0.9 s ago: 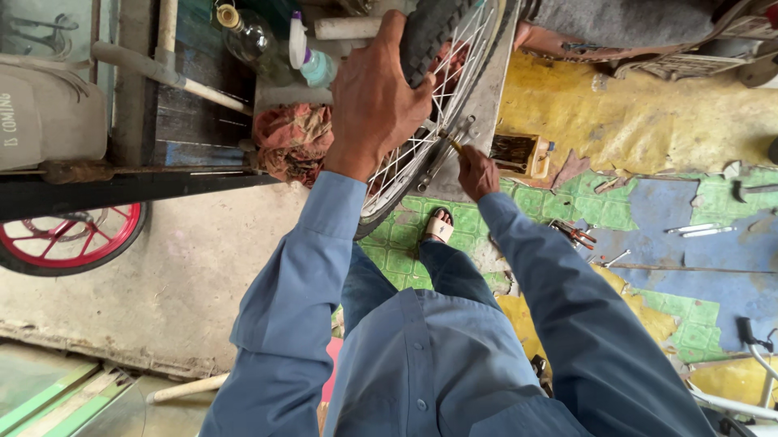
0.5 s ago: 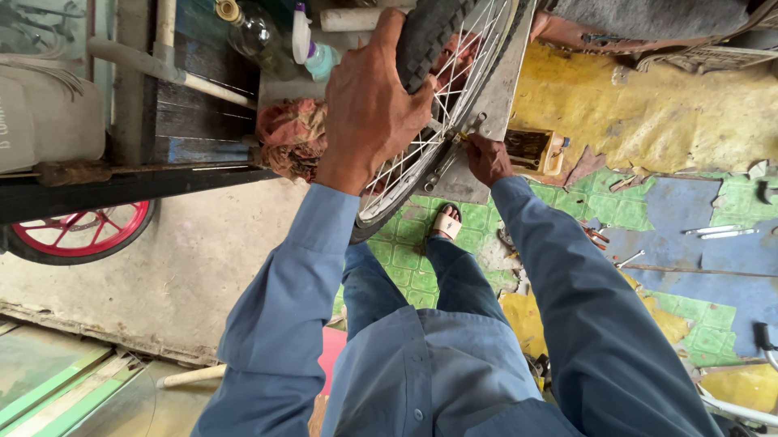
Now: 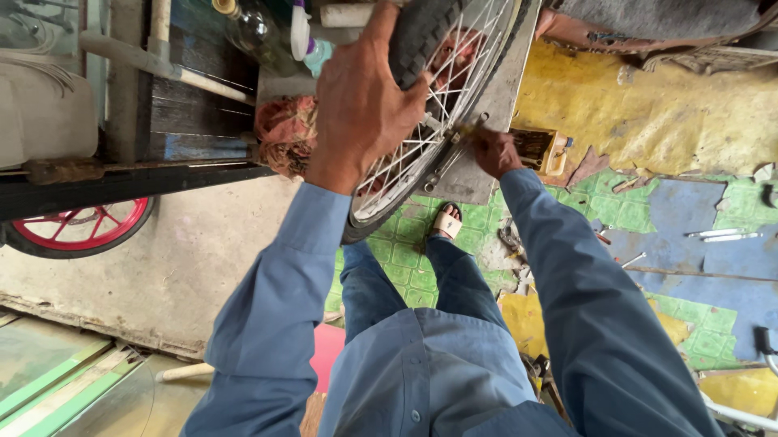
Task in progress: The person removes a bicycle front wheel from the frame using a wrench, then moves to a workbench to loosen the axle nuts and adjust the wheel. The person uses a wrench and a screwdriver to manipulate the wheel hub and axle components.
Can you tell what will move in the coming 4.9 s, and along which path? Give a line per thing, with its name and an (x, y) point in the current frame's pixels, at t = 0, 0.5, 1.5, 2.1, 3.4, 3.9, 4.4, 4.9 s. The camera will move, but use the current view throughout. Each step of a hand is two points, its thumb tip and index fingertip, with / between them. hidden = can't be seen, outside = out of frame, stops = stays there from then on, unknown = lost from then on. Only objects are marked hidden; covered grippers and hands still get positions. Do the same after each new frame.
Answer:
spoked bicycle wheel with black knobby tire: (430, 112) (430, 111) (436, 100) (445, 93) (384, 144) (392, 202) (403, 217) (396, 214)
small yellow-handled screwdriver: (469, 131) (471, 124) (461, 133) (459, 136) (485, 107) (464, 77) hidden hidden
left hand: (424, 73)/(396, 1) (423, 69)/outside (444, 80)/(415, 9) (452, 86)/(425, 27) (336, 196)/(310, 166) (329, 300)/(310, 276) (350, 321)/(331, 300) (349, 316)/(330, 300)
right hand: (467, 133)/(465, 128) (470, 128)/(465, 125) (459, 127)/(458, 122) (445, 131)/(448, 116) (466, 109)/(481, 121) (444, 94)/(456, 84) (429, 111)/(428, 89) (425, 112)/(412, 83)

